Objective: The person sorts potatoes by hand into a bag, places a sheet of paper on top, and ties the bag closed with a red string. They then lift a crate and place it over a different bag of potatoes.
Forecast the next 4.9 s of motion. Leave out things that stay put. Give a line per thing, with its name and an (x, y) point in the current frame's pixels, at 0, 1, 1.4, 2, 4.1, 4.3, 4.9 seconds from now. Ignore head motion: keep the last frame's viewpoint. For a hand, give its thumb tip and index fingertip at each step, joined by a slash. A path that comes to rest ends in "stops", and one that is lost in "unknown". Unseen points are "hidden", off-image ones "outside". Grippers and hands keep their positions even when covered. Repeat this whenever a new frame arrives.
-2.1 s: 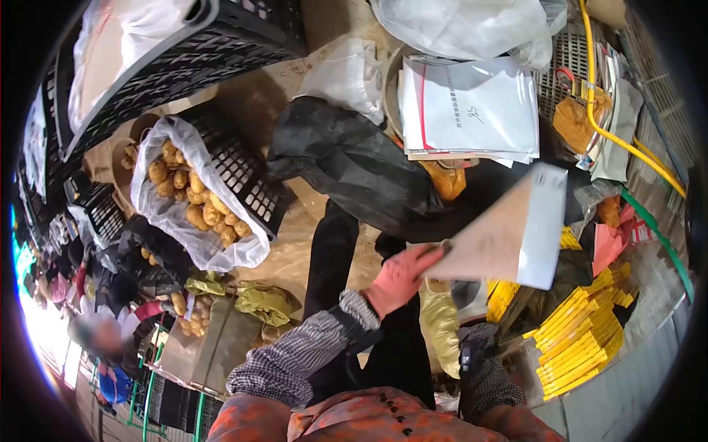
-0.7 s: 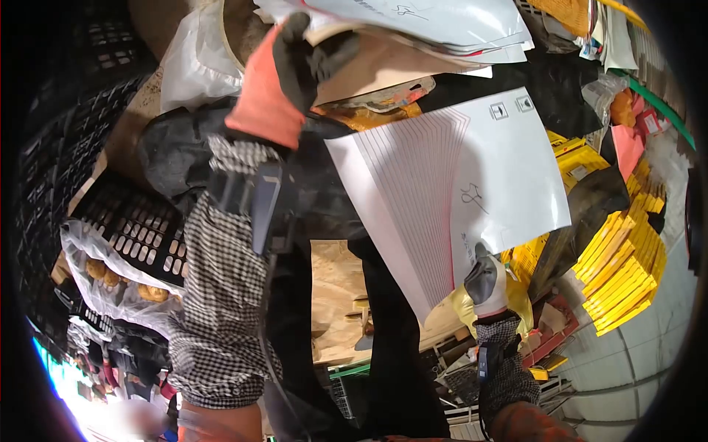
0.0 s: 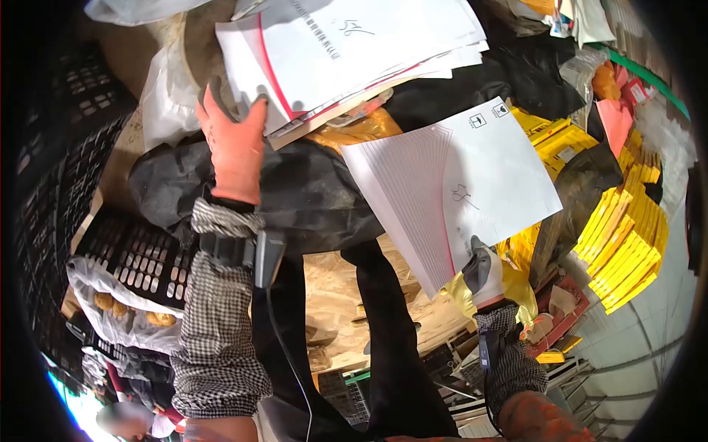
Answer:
white printed card sheet with red stripes: (451, 193) (477, 119) hidden hidden hidden hidden hidden
stack of white printed sheets: (348, 50) (336, 15) (373, 20) hidden outside (353, 39) (353, 39)
plain white paper sheet: hidden hidden hidden (327, 54) (390, 70) (447, 209) (369, 403)
left hand: (266, 100)/(231, 81) outside (386, 36)/outside (299, 7)/outside (330, 26)/outside (317, 177)/(287, 128) outside
right hand: (474, 241)/(475, 250) (498, 181)/(497, 167) (303, 83)/(306, 68) (342, 31)/(345, 23) (406, 101)/(405, 91) (521, 267)/(524, 268) outside

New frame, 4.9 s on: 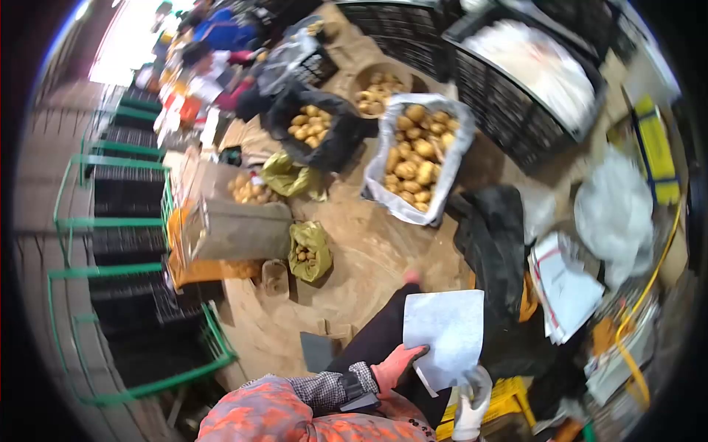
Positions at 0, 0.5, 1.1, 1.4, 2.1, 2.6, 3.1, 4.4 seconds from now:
plain white paper sheet: (445, 335) (377, 314) (261, 245) (223, 216) (202, 227) (202, 227) (202, 227) (195, 231)
red drawstring: hidden hidden hidden hidden hidden hidden (203, 265) (192, 207)
metal sack holder frame: (205, 227) (205, 227) (205, 227) (205, 227) (205, 227) (220, 234) (217, 236) (228, 230)
left hand: (428, 355)/(436, 349) (250, 367)/(277, 342) (243, 344)/(247, 340) (222, 327)/(226, 323) (194, 288)/(199, 287) (217, 253)/(222, 258) (192, 274)/(194, 280) (194, 262)/(197, 257)
right hand: (456, 389)/(468, 378) (371, 360)/(373, 348) (256, 271)/(263, 264) (209, 221)/(215, 225) (209, 217)/(219, 209) (221, 243)/(228, 241) (206, 225)/(213, 219) (187, 201)/(191, 200)

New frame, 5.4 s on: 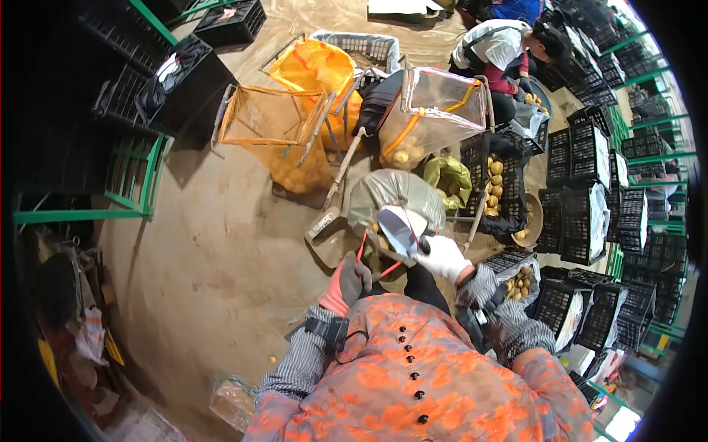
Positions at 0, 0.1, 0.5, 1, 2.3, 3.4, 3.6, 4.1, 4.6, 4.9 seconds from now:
plain white paper sheet: (402, 228) (398, 241) (409, 253) (421, 242) (316, 283) (253, 341) (248, 344) (232, 340) (193, 348) (191, 370)
grey-green woven sack of potatoes: (394, 208) (393, 214) (403, 224) (417, 226) (364, 252) (280, 332) (280, 343) (258, 342) (215, 357) (209, 380)
red drawstring: (364, 245) (359, 255) (396, 291) (405, 281) (295, 298) (251, 336) (251, 339) (237, 335) (195, 343) (188, 365)
left hand: (354, 258)/(359, 270) (348, 267)/(350, 282) (376, 286)/(377, 294) (386, 272)/(390, 276) (273, 272)/(269, 285) (223, 313)/(221, 312) (218, 332)/(220, 330) (196, 318)/(198, 318) (172, 336)/(170, 332) (175, 366)/(172, 360)
right hand: (412, 253)/(422, 250) (409, 270)/(419, 267) (422, 287)/(430, 285) (431, 271)/(438, 267) (310, 319)/(320, 323) (232, 351)/(232, 351) (236, 356)/(235, 353) (217, 351)/(216, 347) (175, 357)/(176, 351) (168, 374)/(167, 367)

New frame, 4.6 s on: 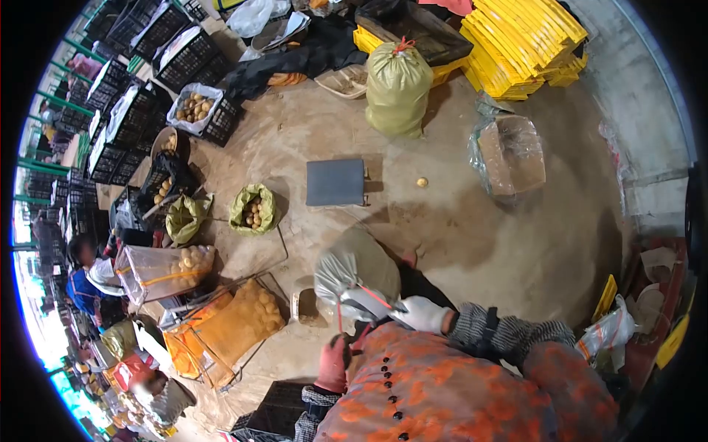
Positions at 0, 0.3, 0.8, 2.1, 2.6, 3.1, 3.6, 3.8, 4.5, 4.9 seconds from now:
plain white paper sheet: (363, 303) (407, 282) (482, 245) (452, 108) (507, 102) (486, 90) (485, 85) (494, 89) (489, 94) (487, 116)
grey-green woven sack of potatoes: (356, 273) (407, 252) (475, 212) (449, 94) (486, 94) (476, 86) (466, 83) (473, 87) (476, 97) (477, 96)
red drawstring: (376, 298) (429, 281) (497, 259) (465, 108) (519, 101) (498, 88) (494, 76) (495, 79) (498, 79) (503, 68)
left hand: (345, 339)/(355, 341) (392, 313)/(395, 319) (463, 259)/(463, 255) (433, 131)/(436, 138) (518, 118)/(517, 113) (486, 110)/(483, 109) (485, 82)/(482, 75) (489, 82)/(484, 78) (491, 97)/(490, 98) (486, 122)/(480, 120)
right hand: (393, 316)/(399, 315) (445, 303)/(445, 308) (487, 288)/(484, 292) (480, 111)/(481, 121) (536, 122)/(535, 122) (518, 99)/(517, 102) (508, 90)/(506, 89) (509, 86)/(507, 86) (506, 85)/(502, 87) (517, 64)/(518, 72)

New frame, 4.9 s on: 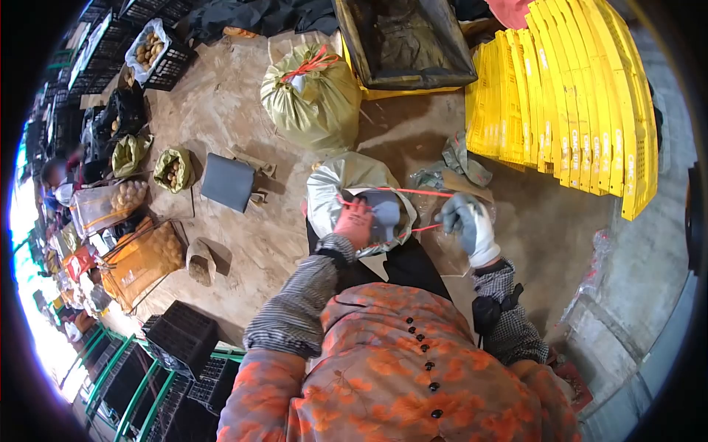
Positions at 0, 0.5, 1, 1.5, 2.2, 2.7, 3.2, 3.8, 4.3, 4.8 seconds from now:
plain white paper sheet: (382, 215) (376, 221) (368, 231) hidden hidden hidden hidden hidden hidden hidden
grey-green woven sack of potatoes: (356, 202) (353, 199) (345, 209) (325, 213) (335, 188) (344, 186) (350, 186) stops
red drawstring: (420, 193) (410, 211) (392, 225) hidden hidden hidden hidden hidden (362, 200) (360, 190)
left hand: (367, 227)/(368, 214) (367, 219)/(369, 210) (348, 220)/(353, 211) (365, 242)/(361, 210) (366, 193)/(369, 179) (368, 201)/(372, 196) (359, 202)/(371, 195) (358, 209)/(363, 187) (324, 207)/(332, 216) (286, 198)/(298, 218)
right hand: (456, 202)/(447, 213) (432, 234)/(424, 240) (414, 249)/(408, 246) (382, 239)/(382, 232) (372, 201)/(357, 184) (374, 203)/(367, 193) (372, 225)/(369, 227) (368, 193)/(362, 191) (389, 186)/(386, 195) (386, 183)/(387, 179)

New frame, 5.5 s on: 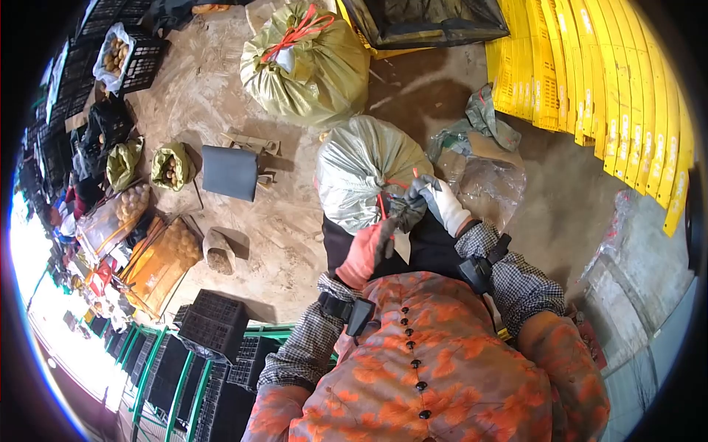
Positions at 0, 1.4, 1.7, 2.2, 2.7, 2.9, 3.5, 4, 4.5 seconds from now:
red drawstring: (387, 193) (405, 176) (396, 177) (414, 252) (450, 224) (454, 217) (434, 224) (411, 227) (400, 204)
left hand: (376, 227)/(392, 224) (341, 214)/(357, 209) (330, 221)/(348, 207) (375, 247)/(377, 235) (391, 226)/(387, 211) (392, 246)/(386, 235) (379, 295)/(387, 281) (412, 279)/(416, 239) (411, 258)/(416, 245)
right hand: (413, 185)/(410, 192) (452, 164)/(436, 164) (387, 212)/(393, 196) (453, 272)/(453, 274) (484, 285)/(477, 286) (516, 248)/(500, 252) (472, 269)/(471, 260) (428, 288)/(430, 273) (425, 243)/(405, 225)

